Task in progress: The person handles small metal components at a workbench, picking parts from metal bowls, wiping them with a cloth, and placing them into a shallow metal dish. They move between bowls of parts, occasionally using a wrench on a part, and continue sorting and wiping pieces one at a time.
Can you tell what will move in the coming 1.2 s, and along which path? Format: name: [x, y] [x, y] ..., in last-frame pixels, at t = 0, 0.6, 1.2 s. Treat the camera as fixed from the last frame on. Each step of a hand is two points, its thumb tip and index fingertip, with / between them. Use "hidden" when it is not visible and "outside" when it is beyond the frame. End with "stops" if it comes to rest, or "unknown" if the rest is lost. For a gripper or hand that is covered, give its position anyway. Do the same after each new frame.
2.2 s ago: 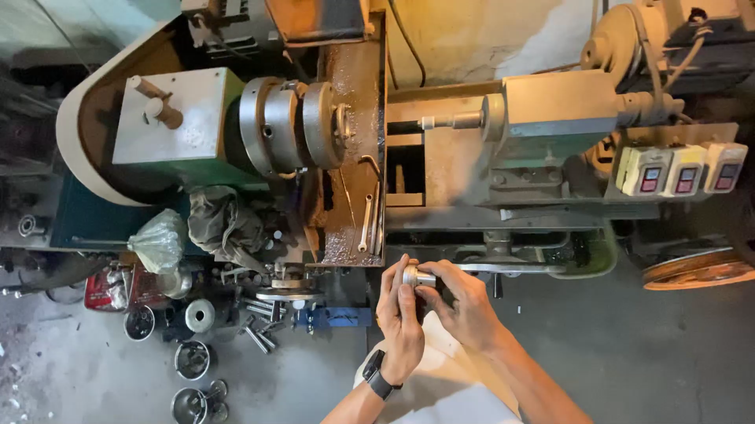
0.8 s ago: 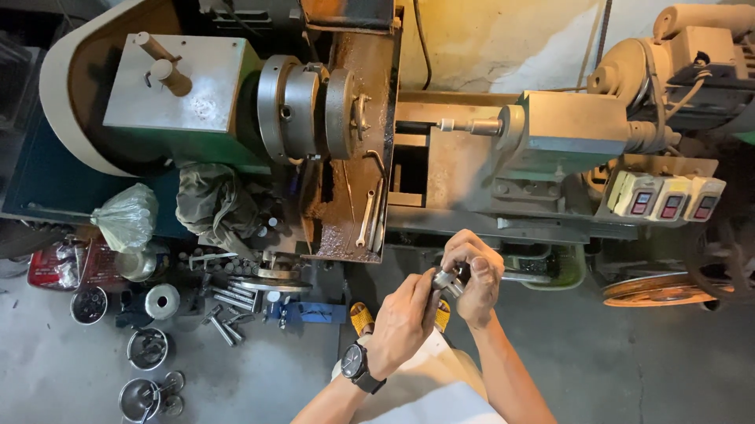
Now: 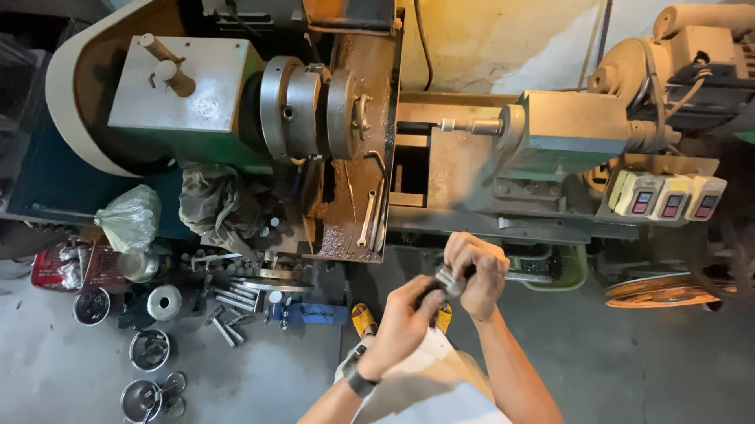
steel connecting rod: [432, 290] [416, 288] [439, 286]
cylindrical steel crank pin: [454, 286] [440, 275] hidden
left hand: [443, 299]/[438, 295] [420, 290]/[421, 263] [432, 337]/[423, 293]
right hand: [492, 258]/[460, 275] [444, 277]/[446, 268] [458, 251]/[448, 279]

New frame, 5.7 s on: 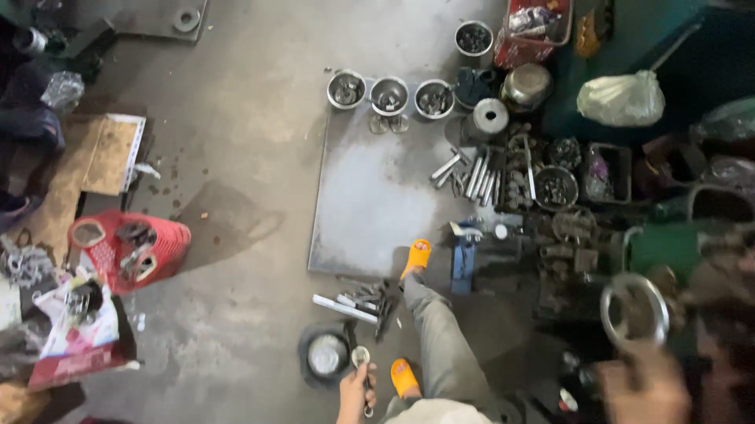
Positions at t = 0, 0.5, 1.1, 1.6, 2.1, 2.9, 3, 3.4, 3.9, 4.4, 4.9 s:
steel connecting rod: [365, 379] [361, 254] [358, 131] [369, 80] [370, 97] [348, 100] [342, 101] [353, 62] [349, 64] [332, 65] [332, 65]
silver needle roller bearing: hidden hidden hidden [378, 65] [373, 88] hidden hidden hidden hidden [328, 108] [356, 85]
shallow metal dish: [527, 85] [527, 85] [527, 85] [527, 85] [527, 85] [527, 85] [527, 85] [527, 85] [527, 85] [527, 85] [529, 40]

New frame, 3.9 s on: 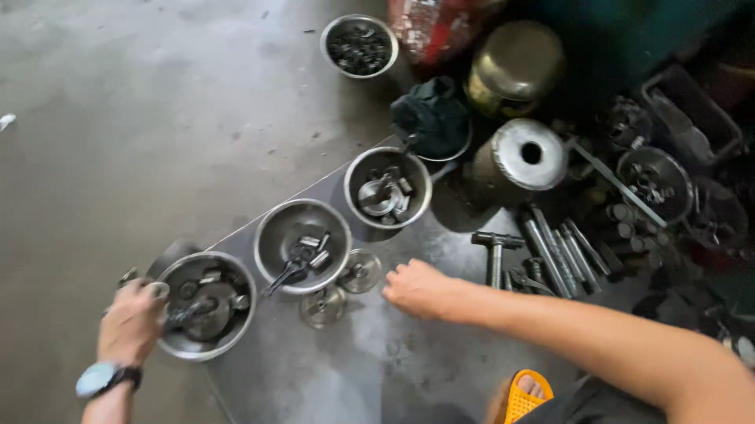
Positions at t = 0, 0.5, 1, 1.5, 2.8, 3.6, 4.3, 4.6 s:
steel connecting rod: [142, 286] [102, 323] stops
silver needle roller bearing: hidden [166, 374] [208, 356] [235, 385] [289, 385] [289, 375] [293, 380] [295, 378]
shallow metal dish: [521, 60] [521, 60] [476, 48] [367, 329] [307, 419] stops
dark metal pliers: [531, 284] [531, 284] [531, 284] [531, 284] [493, 310] [317, 370] [321, 376] [321, 375]
left hand: [156, 305]/[154, 297] [161, 376]/[154, 369] [211, 370]/[211, 365] [239, 398]/[242, 390] [288, 394]/[294, 383] [293, 384]/[289, 364] [283, 385]/[297, 370] [288, 381]/[300, 370]
right hand: [411, 302]/[402, 295] [497, 114]/[496, 113] [504, 81]/[510, 83] [450, 325]/[445, 319] [477, 311]/[482, 306] [318, 388]/[316, 378] [319, 395]/[328, 389] [323, 393]/[333, 388]

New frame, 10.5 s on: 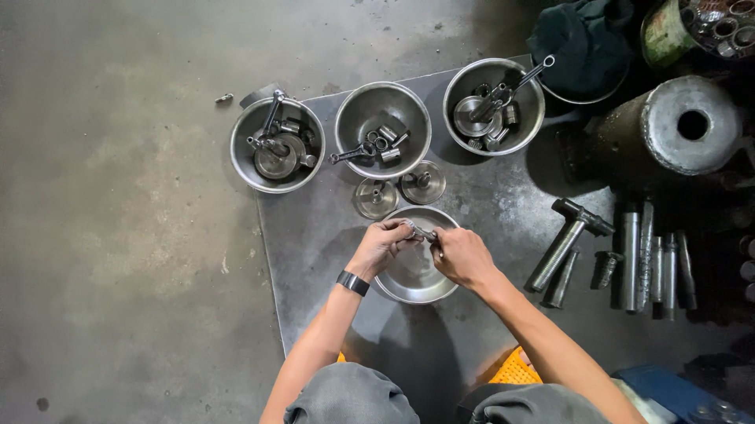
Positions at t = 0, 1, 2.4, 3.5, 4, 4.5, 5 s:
dark metal pliers: [431, 237] [431, 241] [427, 238] [429, 243] [430, 246] [432, 247] [457, 242]
right hand: [434, 246]/[436, 242] [429, 250]/[433, 249] [427, 249]/[431, 246] [428, 251]/[430, 248] [429, 255]/[434, 253] [432, 256]/[435, 254] [456, 250]/[452, 237]

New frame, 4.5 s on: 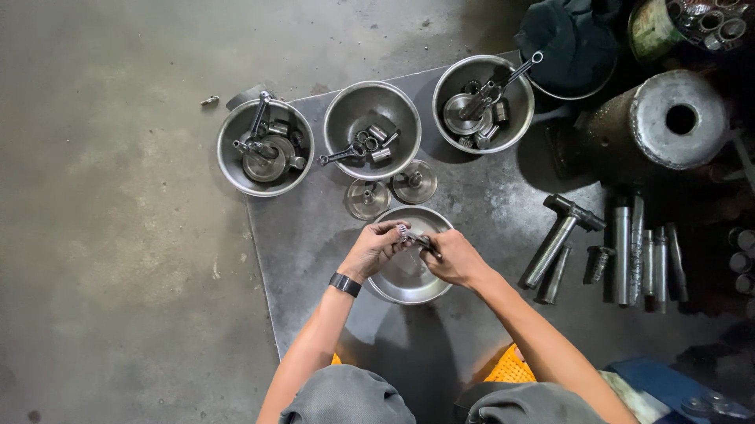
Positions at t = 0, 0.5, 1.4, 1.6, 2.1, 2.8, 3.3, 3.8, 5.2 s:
shallow metal dish: [410, 256] [410, 256] [412, 258] [415, 257] [400, 256] [286, 315] stops
dark metal pliers: [426, 244] [451, 236] [464, 239] [470, 239] [464, 238] [485, 233] [353, 113] [331, 140] [326, 144]
left hand: [400, 230]/[407, 226] [408, 227]/[414, 224] [406, 223]/[408, 222] [410, 234]/[409, 234] [417, 259]/[419, 236] [312, 149]/[309, 155] [313, 137]/[308, 134] [310, 147]/[302, 126] [300, 139]/[312, 130]
right hand: [425, 252]/[429, 250] [450, 245]/[446, 232] [453, 246]/[462, 245] [458, 249]/[461, 249] [454, 247]/[460, 244] [480, 244]/[476, 234] [354, 129]/[358, 122] [345, 154]/[348, 149] [338, 158]/[342, 151]

